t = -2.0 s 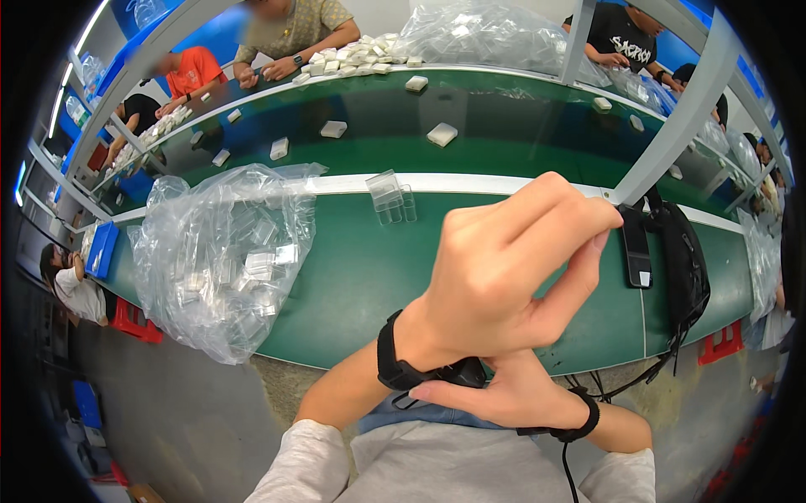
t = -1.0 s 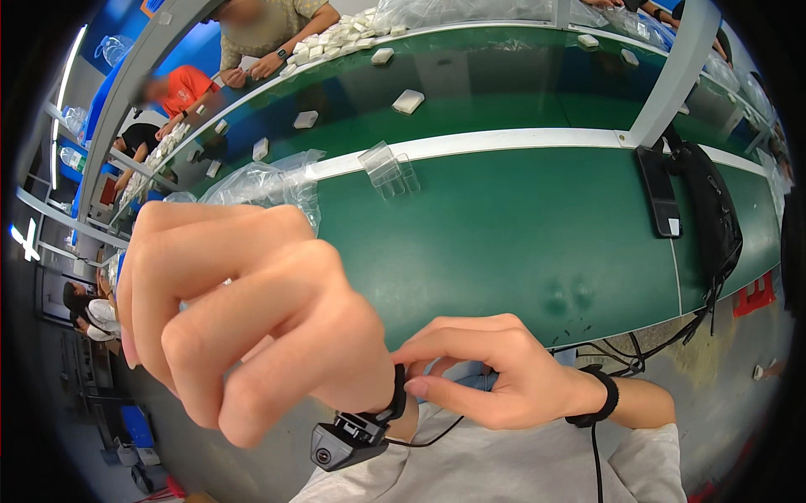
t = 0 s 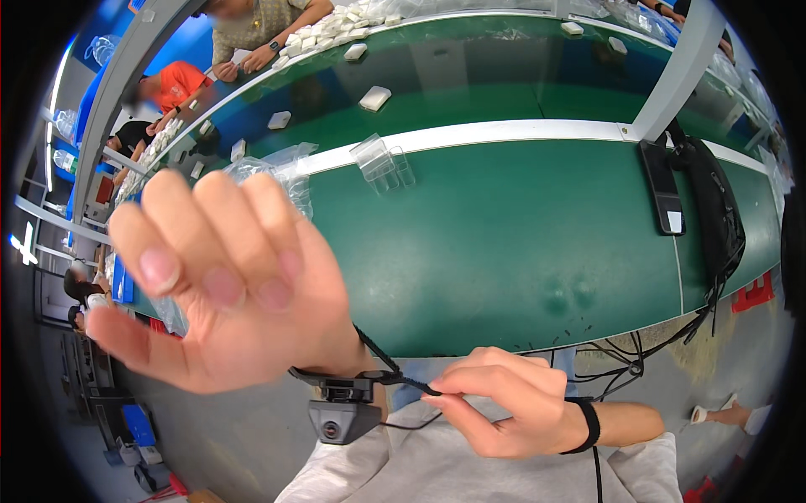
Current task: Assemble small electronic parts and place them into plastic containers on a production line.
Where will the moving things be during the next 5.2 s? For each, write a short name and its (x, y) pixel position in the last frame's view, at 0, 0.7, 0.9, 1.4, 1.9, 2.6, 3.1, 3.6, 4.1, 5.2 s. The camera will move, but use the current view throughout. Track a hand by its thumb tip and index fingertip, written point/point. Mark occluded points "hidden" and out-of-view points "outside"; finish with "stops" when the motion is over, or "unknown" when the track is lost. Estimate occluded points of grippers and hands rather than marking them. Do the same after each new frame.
left hand: (91, 342)/(157, 285) (102, 291)/(164, 302) (103, 244)/(139, 301) (169, 167)/(183, 245) (247, 135)/(266, 225) (310, 114)/(301, 206) (255, 110)/(253, 198) (253, 110)/(259, 203) (280, 104)/(289, 188) (248, 140)/(295, 226)
right hand: (436, 389)/(443, 381) (426, 385)/(425, 370) (445, 397)/(430, 388) (423, 370)/(414, 344) (431, 404)/(419, 389) (440, 402)/(434, 389) (420, 406)/(424, 390) (417, 411)/(423, 394) (421, 410)/(426, 393) (424, 399)/(429, 392)

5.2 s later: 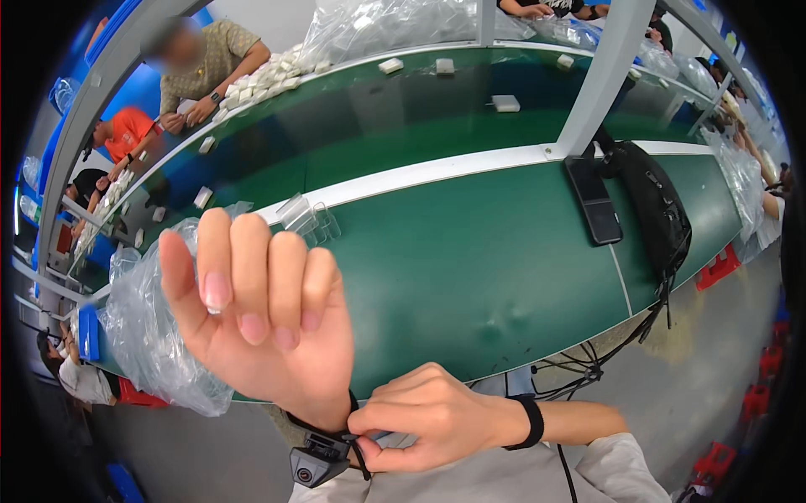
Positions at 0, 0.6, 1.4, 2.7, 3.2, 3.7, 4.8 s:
left hand: (173, 227)/(215, 301) (192, 200)/(233, 277) (180, 208)/(215, 283) (334, 172)/(337, 246) (351, 172)/(357, 234) (361, 172)/(364, 237) (206, 191)/(234, 273)
right hand: (370, 434)/(372, 427) (370, 426)/(374, 418) (375, 459)/(365, 410) (395, 417)/(381, 405) (398, 409)/(389, 398) (394, 419)/(411, 404) (366, 444)/(368, 428)

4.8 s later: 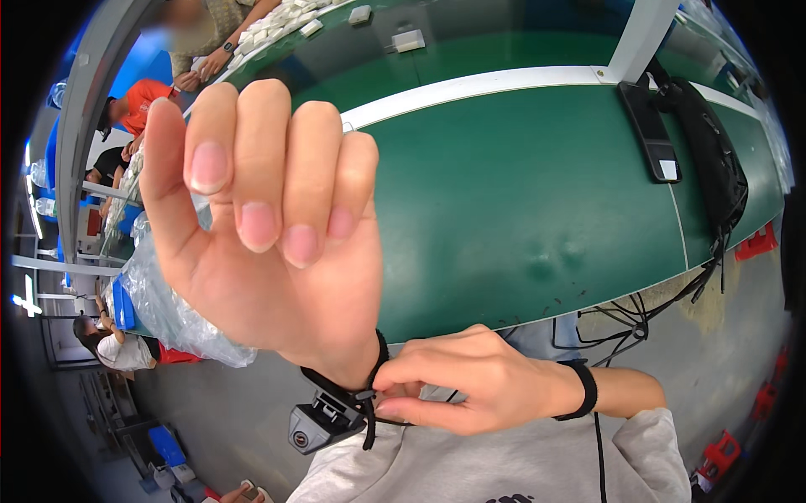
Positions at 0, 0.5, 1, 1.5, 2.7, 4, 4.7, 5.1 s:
left hand: (161, 113)/(191, 205) (185, 103)/(229, 173) (184, 106)/(236, 174) (182, 112)/(231, 185) (210, 111)/(239, 166) (279, 94)/(282, 148) (297, 107)/(308, 158) (318, 97)/(337, 172)
right hand: (390, 407)/(394, 388) (395, 402)/(403, 382) (404, 387)/(407, 369) (412, 393)/(400, 371) (398, 411)/(389, 350) (405, 360)/(415, 357) (408, 364)/(390, 314) (408, 371)/(386, 325)

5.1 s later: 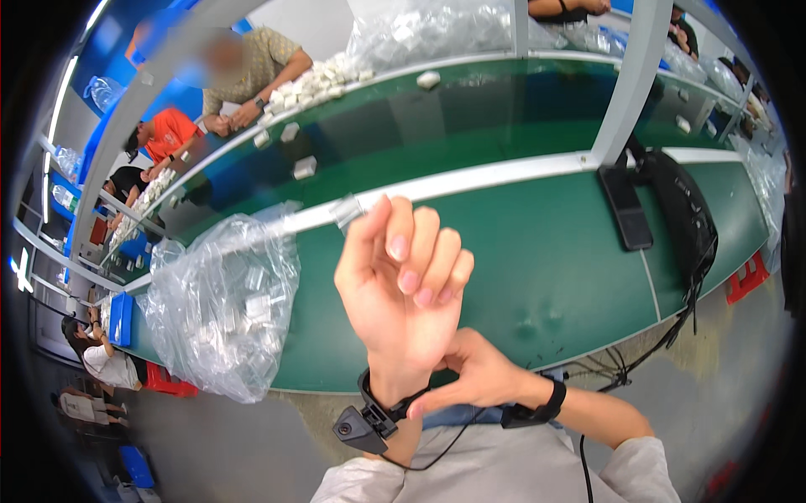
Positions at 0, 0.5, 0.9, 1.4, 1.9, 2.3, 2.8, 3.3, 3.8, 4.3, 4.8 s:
left hand: (374, 198)/(388, 255) (500, 202)/(489, 226) (564, 231)/(539, 246) (548, 255)/(528, 260) (478, 211)/(469, 230) (554, 308)/(554, 281) (565, 299)/(539, 309) (532, 295)/(512, 304) (453, 235)/(449, 246) (424, 220)/(423, 225) (385, 243)/(350, 188)
right hand: (414, 410)/(397, 373) (419, 401)/(418, 354) (416, 402)/(410, 345) (420, 374)/(417, 317) (444, 315)/(439, 286) (508, 147)/(499, 146) (487, 177)/(489, 176) (472, 208)/(473, 209) (474, 213)/(475, 217) (482, 216)/(486, 220) (484, 217)/(488, 220)

